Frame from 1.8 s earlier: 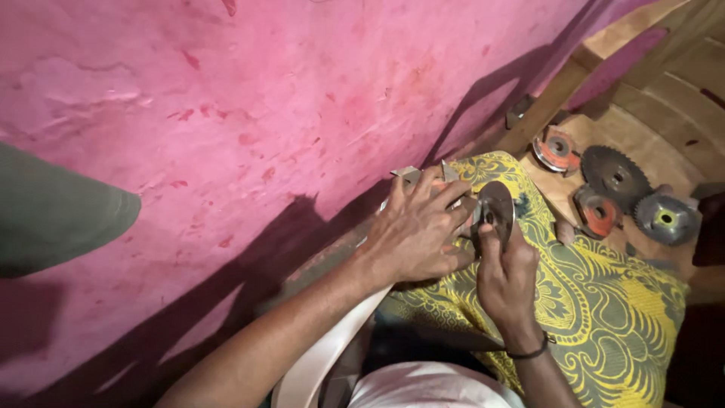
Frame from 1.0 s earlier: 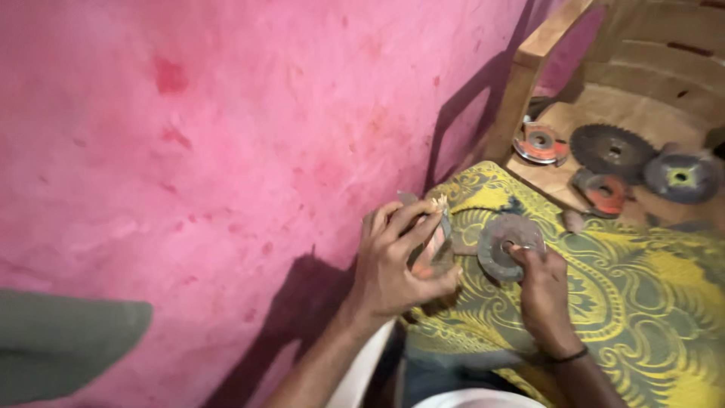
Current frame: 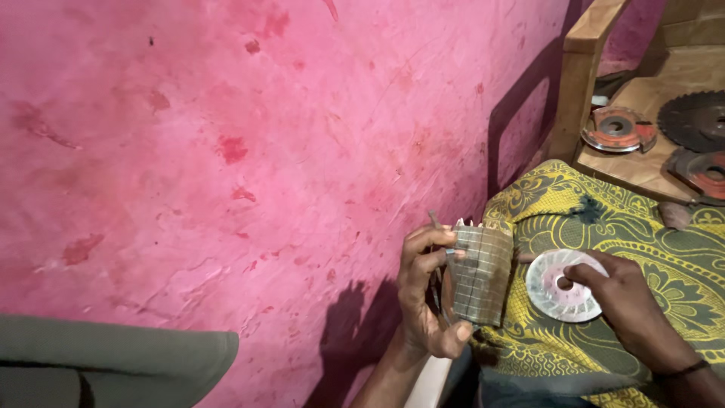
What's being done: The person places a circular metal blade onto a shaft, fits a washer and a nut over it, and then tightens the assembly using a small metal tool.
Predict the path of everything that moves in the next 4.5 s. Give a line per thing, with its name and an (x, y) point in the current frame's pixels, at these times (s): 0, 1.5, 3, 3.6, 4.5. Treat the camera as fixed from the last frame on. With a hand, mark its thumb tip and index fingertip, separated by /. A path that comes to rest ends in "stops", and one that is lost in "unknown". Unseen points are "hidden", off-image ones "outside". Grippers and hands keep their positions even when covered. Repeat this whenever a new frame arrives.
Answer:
orange and steel cutter head: (439, 275) (465, 269) (451, 254) (479, 256) (466, 271)
thin silver grinding disc: (565, 284) (559, 305) stops
left hand: (472, 325)/(456, 255) (499, 283)/(473, 231) (456, 228)/(463, 220) (473, 239)/(474, 226) (450, 261)/(439, 232)
right hand: (572, 270)/(566, 277) (523, 256)/(512, 258) (498, 305)/(475, 271) (484, 276)/(470, 284) (501, 260)/(494, 279)

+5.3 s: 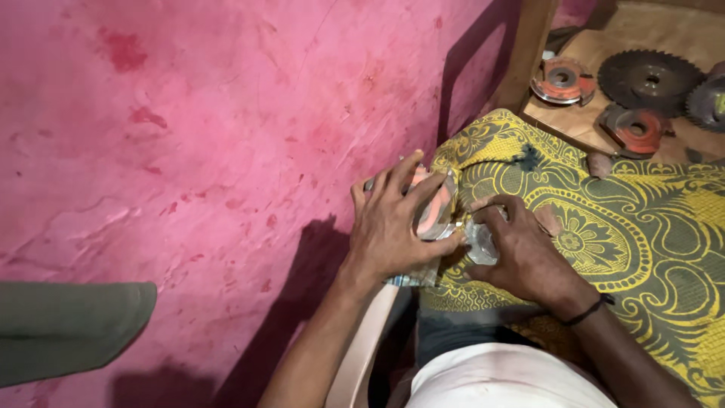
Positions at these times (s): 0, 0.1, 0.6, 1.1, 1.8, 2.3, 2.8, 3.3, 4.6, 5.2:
thin silver grinding disc: (489, 241) (490, 243) (489, 237) (556, 201) (550, 190) (546, 183) (551, 193) (547, 189) (553, 192) (545, 185)
right hand: (469, 277)/(472, 210) (471, 277)/(473, 217) (471, 261)/(479, 214) (567, 194)/(526, 168) (543, 197)/(548, 170) (531, 196)/(544, 163) (538, 192)/(541, 173) (532, 192)/(536, 169) (552, 188)/(558, 167) (542, 189)/(533, 166)

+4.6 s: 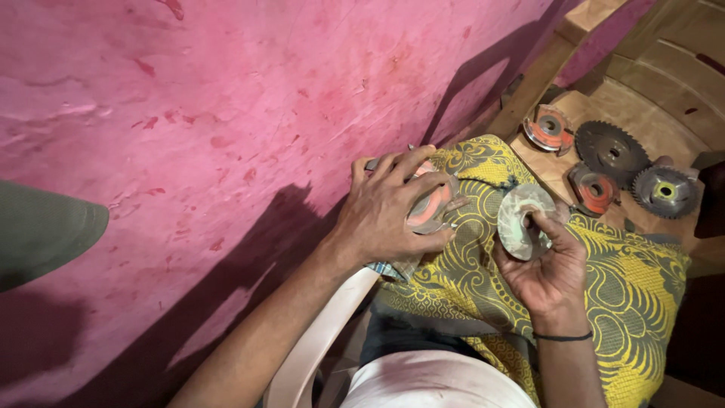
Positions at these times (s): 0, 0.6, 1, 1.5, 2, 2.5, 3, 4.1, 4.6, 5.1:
thin silver grinding disc: (527, 221) (523, 213) (524, 192) (504, 186) (489, 182) (479, 189) (477, 187) (481, 193) (476, 194) (478, 185)
right hand: (539, 218)/(546, 200) (532, 216)/(530, 193) (512, 202)/(519, 187) (498, 190)/(497, 172) (476, 192)/(470, 188) (467, 207)/(463, 201) (463, 202)/(462, 201) (467, 205)/(463, 191) (465, 209)/(464, 190) (468, 208)/(467, 208)

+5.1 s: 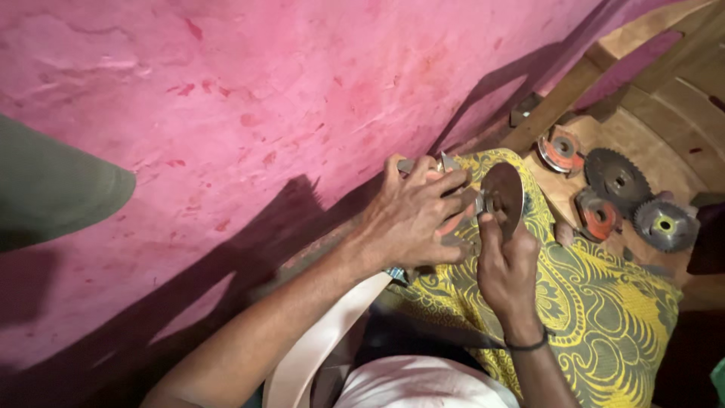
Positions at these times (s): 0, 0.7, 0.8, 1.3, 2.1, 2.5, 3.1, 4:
left hand: (462, 261)/(471, 206) (466, 259)/(474, 194) (468, 256)/(472, 196) (466, 261)/(471, 201) (475, 262)/(478, 199) stops
right hand: (488, 223)/(485, 222) (491, 222)/(493, 201) (490, 223)/(488, 207) (491, 223)/(492, 203) (489, 225)/(488, 211) (490, 225)/(490, 206) (492, 222)/(489, 205) (485, 228)/(489, 196)

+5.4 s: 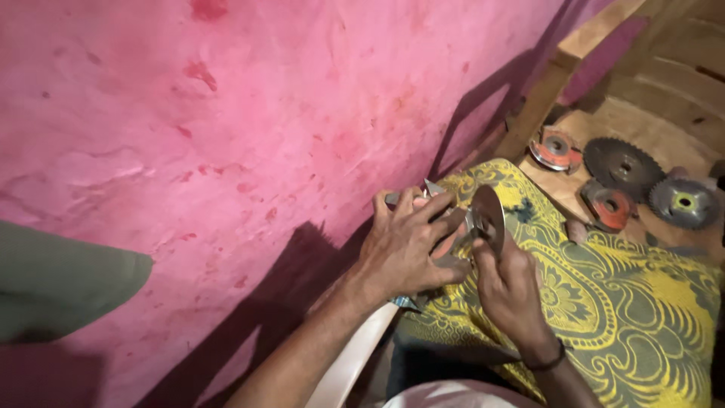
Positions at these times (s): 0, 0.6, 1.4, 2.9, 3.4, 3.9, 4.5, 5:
right hand: (477, 237)/(478, 210) (479, 238)/(472, 216) (477, 237)/(473, 215) (476, 240)/(472, 228) (478, 241)/(473, 216) (476, 241)/(470, 224) (472, 234)/(468, 218) (470, 236)/(466, 226)

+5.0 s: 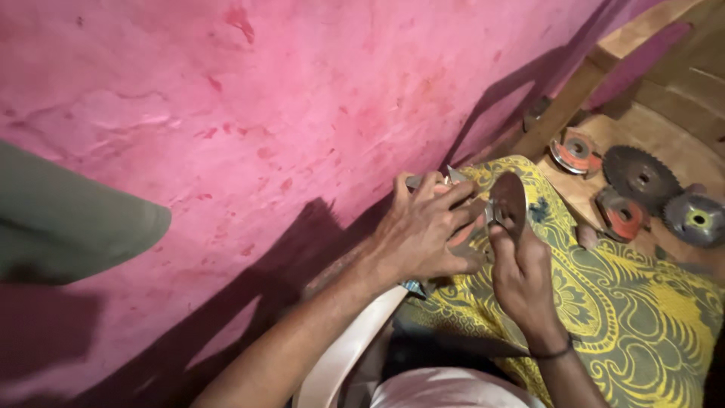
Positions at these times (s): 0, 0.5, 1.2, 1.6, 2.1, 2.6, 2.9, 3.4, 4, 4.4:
thin silver grinding disc: (506, 207) (511, 204) (534, 221) (535, 213) (516, 214) (512, 207) (509, 206) (511, 210) stops
right hand: (496, 229)/(492, 218) (502, 220)/(494, 219) (537, 230)/(533, 212) (533, 225)/(518, 206) (508, 224)/(501, 213) (499, 224)/(493, 223) (500, 227)/(497, 227) (500, 229)/(492, 216) (498, 230)/(493, 213) (499, 230)/(492, 210)

